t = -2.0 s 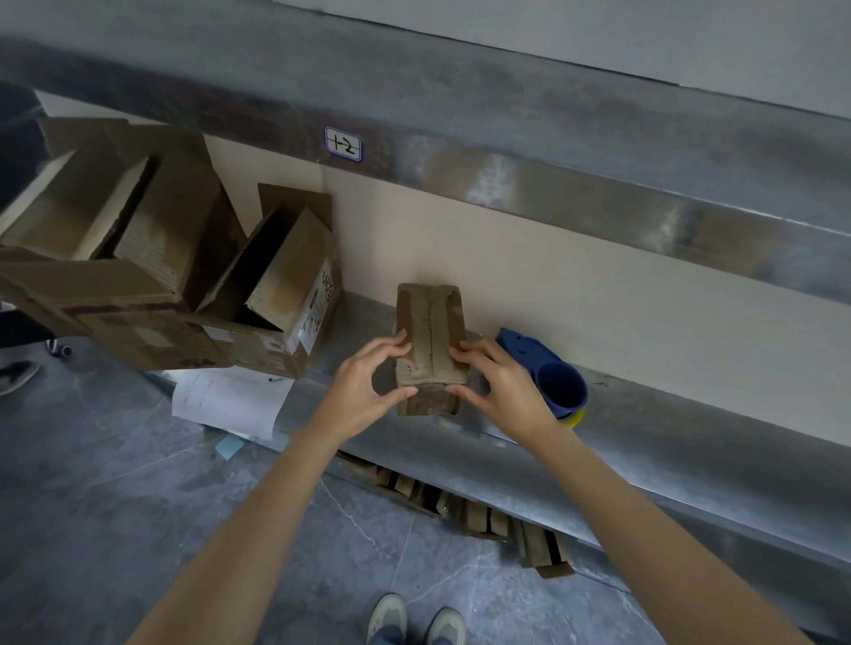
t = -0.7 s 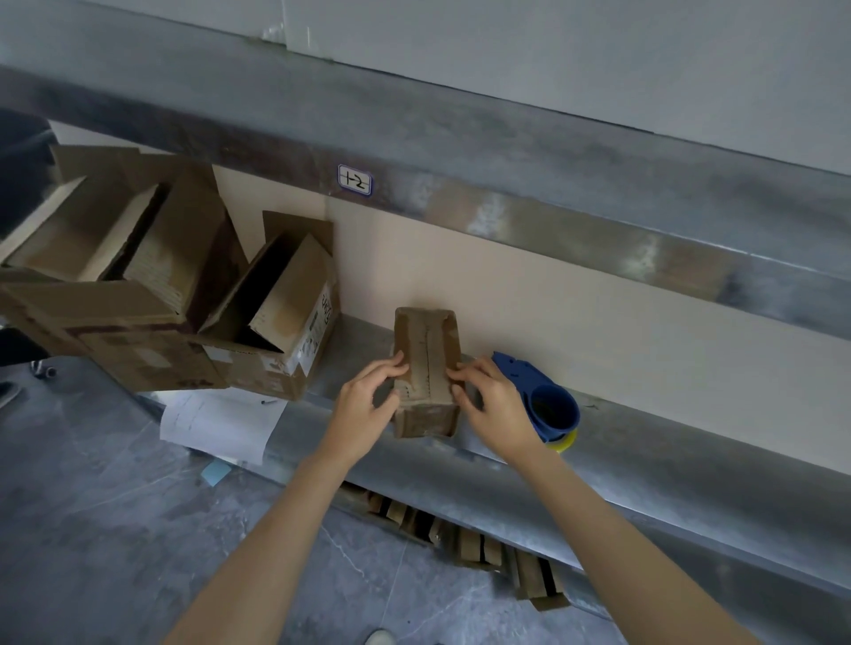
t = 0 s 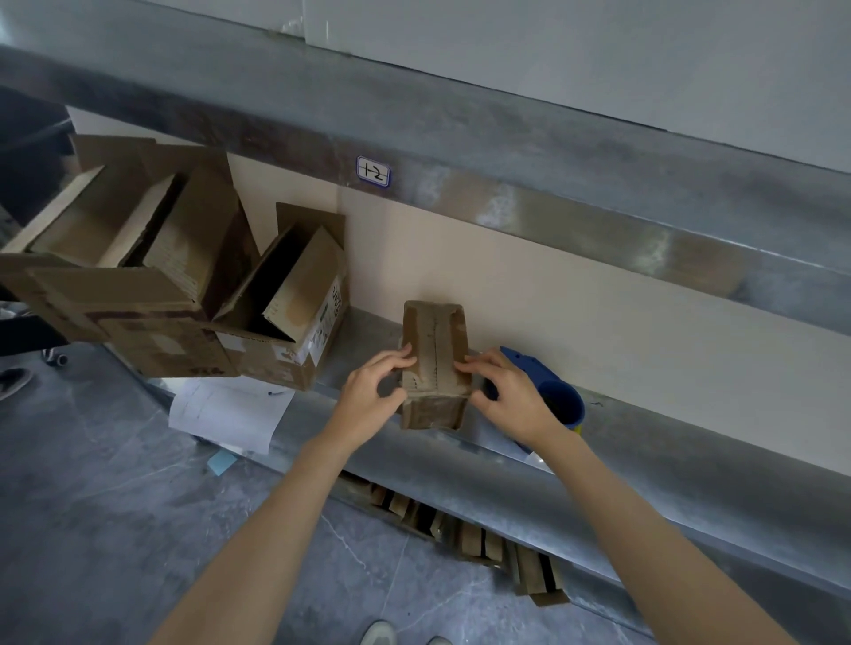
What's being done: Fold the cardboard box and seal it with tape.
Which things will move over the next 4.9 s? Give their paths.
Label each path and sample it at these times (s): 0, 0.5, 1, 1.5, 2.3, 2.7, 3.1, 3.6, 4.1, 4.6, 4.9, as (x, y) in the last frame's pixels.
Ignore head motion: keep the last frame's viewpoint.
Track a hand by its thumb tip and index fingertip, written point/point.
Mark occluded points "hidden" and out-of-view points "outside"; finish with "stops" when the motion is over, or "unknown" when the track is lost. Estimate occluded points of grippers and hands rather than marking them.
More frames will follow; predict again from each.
small taped cardboard box: (435, 364) (434, 366) (435, 365) (432, 367) (415, 370) (426, 377) stops
left hand: (402, 389)/(415, 361) (406, 386)/(414, 362) (428, 405)/(415, 360) (418, 410)/(413, 361) (399, 394)/(368, 344) (409, 368)/(377, 325) (422, 357)/(404, 328) (423, 365)/(421, 332) (422, 368)/(407, 328) (427, 388)/(401, 325) (411, 395)/(388, 331)
right hand: (472, 388)/(457, 362) (466, 384)/(456, 367) (442, 398)/(456, 367) (444, 408)/(452, 371) (440, 386)/(445, 339) (448, 388)/(460, 363) (443, 359)/(453, 334) (445, 365)/(440, 343) (437, 362)/(453, 336) (438, 365)/(454, 336) (443, 361)/(475, 336)

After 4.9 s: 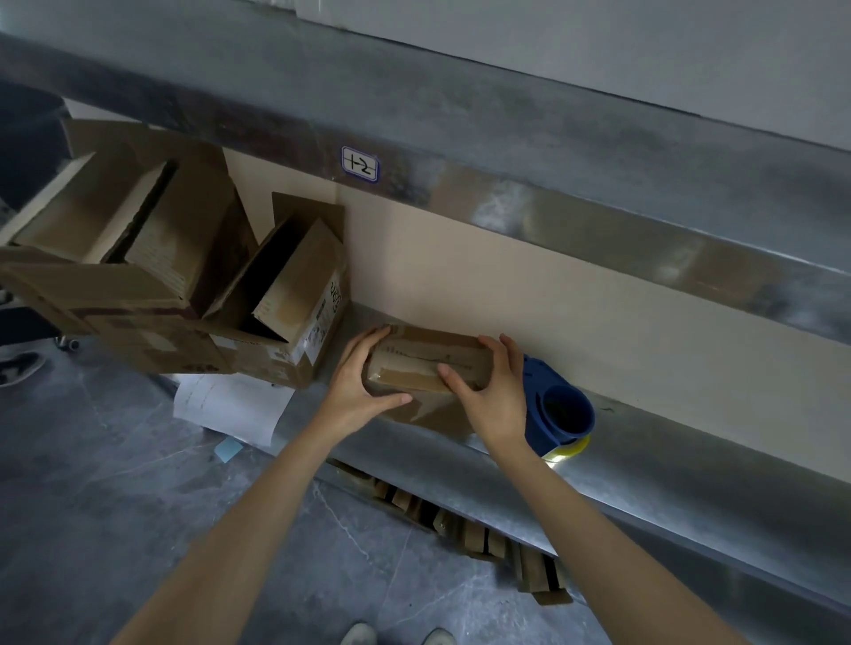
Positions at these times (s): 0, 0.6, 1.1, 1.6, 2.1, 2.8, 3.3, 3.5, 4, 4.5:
small taped cardboard box: (425, 376) (442, 371) (545, 368) (782, 477) outside outside outside outside outside outside
left hand: (410, 397)/(388, 329) (382, 385)/(375, 334) (470, 370)/(480, 309) (708, 473)/(712, 395) outside outside outside outside outside outside/(818, 459)
right hand: (444, 363)/(479, 336) (448, 397)/(491, 355) (562, 422)/(613, 400) outside outside outside outside outside outside outside

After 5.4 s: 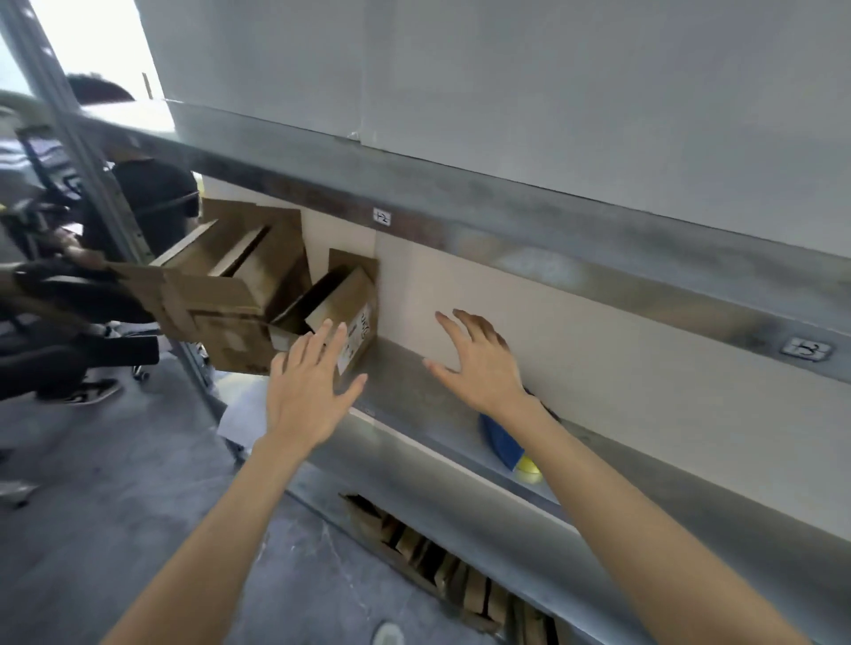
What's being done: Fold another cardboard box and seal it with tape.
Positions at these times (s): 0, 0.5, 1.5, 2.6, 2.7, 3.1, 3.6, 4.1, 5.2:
cardboard box with white shipping label: (332, 319) (332, 319) (340, 310) (393, 349) (395, 349) (405, 351) (407, 356) (411, 349) (411, 344)
left hand: (361, 371)/(338, 331) (319, 333)/(303, 307) (319, 350)/(316, 329) (351, 339)/(350, 324) (359, 334)/(361, 310) (376, 319)/(371, 295) (365, 335)/(363, 304) (361, 354)/(362, 305) (367, 335)/(380, 303)
right hand: (428, 355)/(441, 310) (346, 317)/(348, 280) (341, 318)/(357, 305) (406, 352)/(400, 345) (407, 349)/(404, 342) (414, 338)/(411, 330) (454, 336)/(451, 336) (453, 318)/(452, 319) (445, 324)/(447, 309)

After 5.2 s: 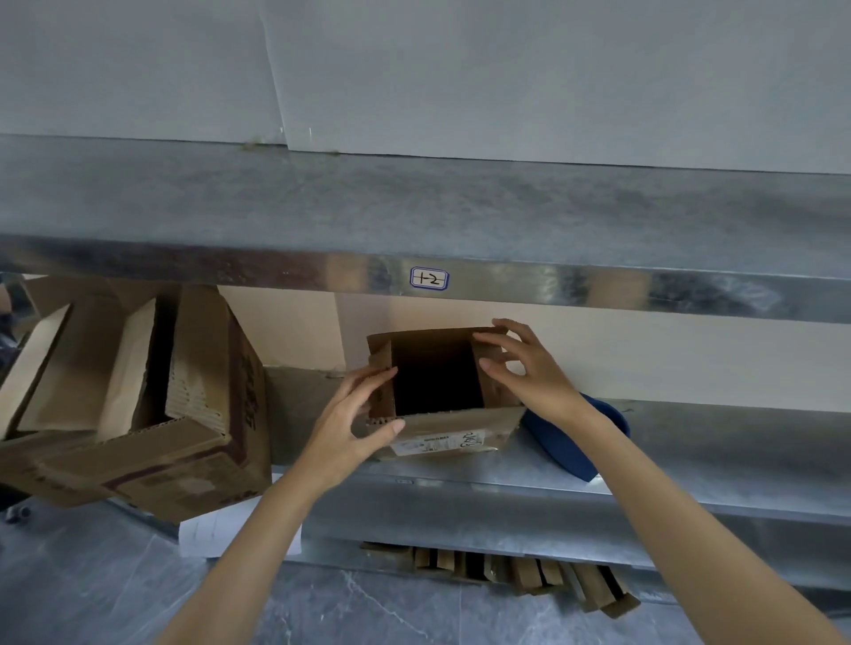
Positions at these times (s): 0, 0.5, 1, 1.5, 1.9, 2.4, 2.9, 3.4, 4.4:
cardboard box with white shipping label: (441, 395) (440, 395) (441, 401) (471, 420) (478, 420) (481, 418) (483, 418) (483, 420) (466, 440)
blue tape dispenser: (576, 439) (576, 439) (576, 439) (576, 439) (576, 439) (583, 423) (581, 425) (602, 387) (476, 385)
left hand: (407, 421)/(397, 366) (400, 403)/(380, 360) (393, 395)/(381, 343) (437, 410)/(426, 395) (457, 411)/(449, 387) (456, 411)/(448, 387) (457, 410)/(450, 385) (448, 419)/(444, 383) (436, 423)/(422, 382)
right hand: (482, 362)/(472, 339) (492, 390)/(499, 350) (483, 392)/(489, 335) (509, 393)/(516, 381) (522, 385)/(513, 370) (557, 448)/(566, 398) (559, 445)/(565, 380) (591, 389)/(597, 335) (460, 398)/(453, 356)

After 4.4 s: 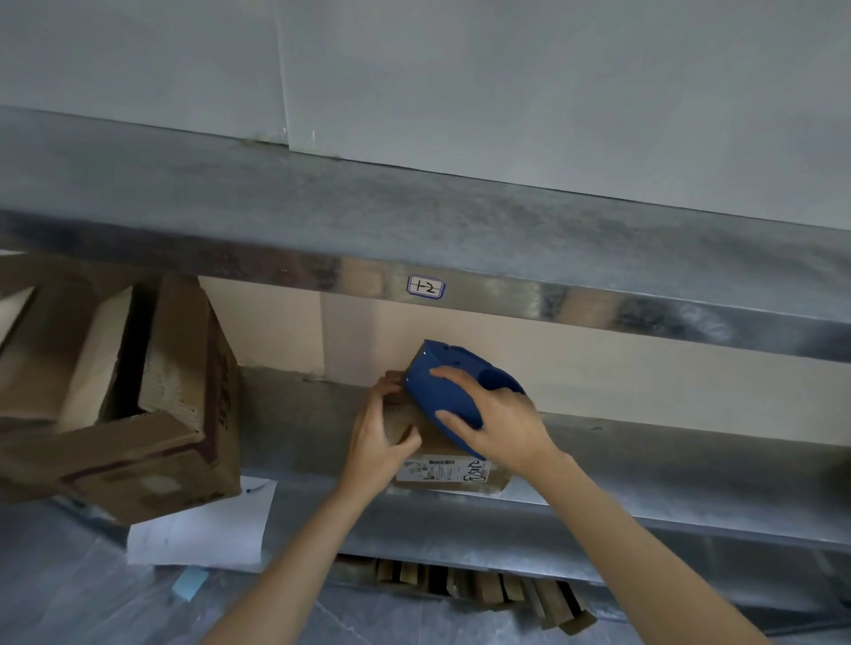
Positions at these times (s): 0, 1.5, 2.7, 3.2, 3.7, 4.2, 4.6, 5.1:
blue tape dispenser: (460, 394) (464, 441) (467, 444) (466, 452) (461, 456) (451, 443) (454, 444) (488, 426)
left hand: (415, 431)/(404, 390) (392, 390)/(419, 373) (433, 408)/(428, 376) (424, 397)/(423, 373) (412, 393)/(419, 373) (403, 392)/(411, 377) (384, 397)/(399, 387) (382, 381)/(386, 377)
right hand: (442, 406)/(437, 365) (449, 445)/(426, 394) (448, 415)/(450, 360) (451, 417)/(453, 363) (451, 425)/(450, 368) (453, 423)/(447, 365) (450, 438)/(436, 380) (474, 433)/(455, 378)

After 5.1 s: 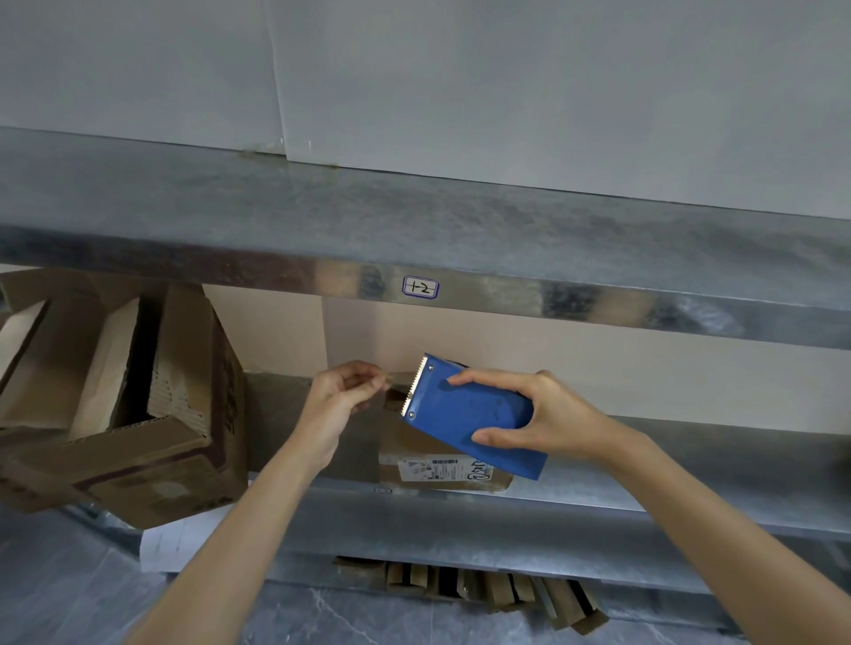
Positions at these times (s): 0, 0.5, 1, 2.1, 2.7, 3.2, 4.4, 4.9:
cardboard box with white shipping label: (436, 452) (436, 452) (436, 452) (436, 452) (436, 452) (436, 452) (452, 435) (451, 433)
blue tape dispenser: (475, 416) (487, 427) (490, 434) (506, 448) (493, 434) (495, 418) (561, 409) (562, 412)
left hand: (383, 383)/(387, 379) (405, 381)/(417, 367) (418, 395)/(421, 394) (421, 408)/(420, 400) (400, 394)/(402, 394) (397, 383)/(400, 385) (402, 402)/(369, 378) (392, 420)/(364, 397)
right hand: (474, 431)/(453, 377) (482, 447)/(463, 392) (491, 462)/(468, 402) (508, 474)/(479, 416) (495, 458)/(467, 404) (485, 438)/(463, 385) (552, 418)/(531, 374) (551, 419)/(528, 378)

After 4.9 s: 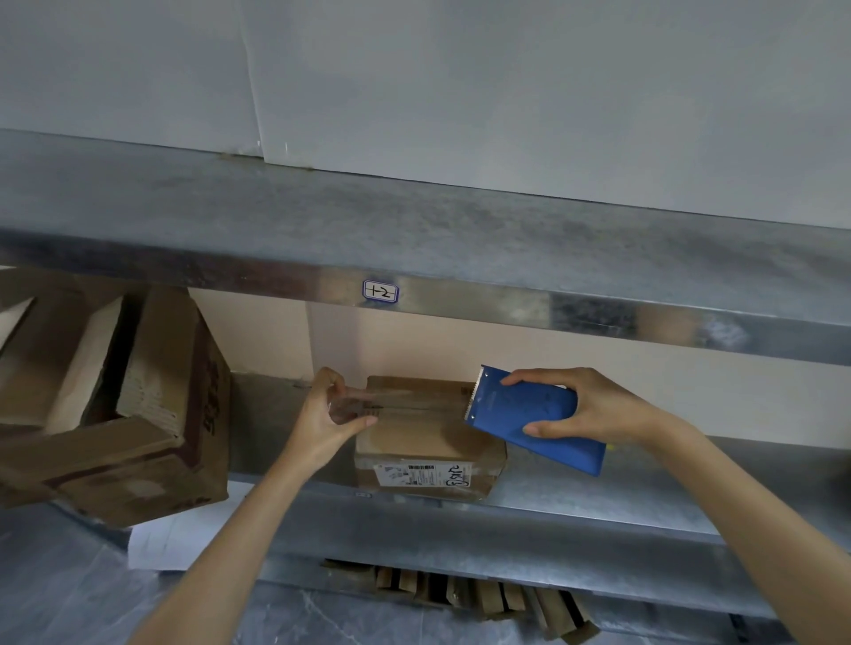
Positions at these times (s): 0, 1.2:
left hand: (370, 423)/(342, 399) (360, 402)/(353, 396)
right hand: (525, 426)/(503, 384) (507, 425)/(490, 388)

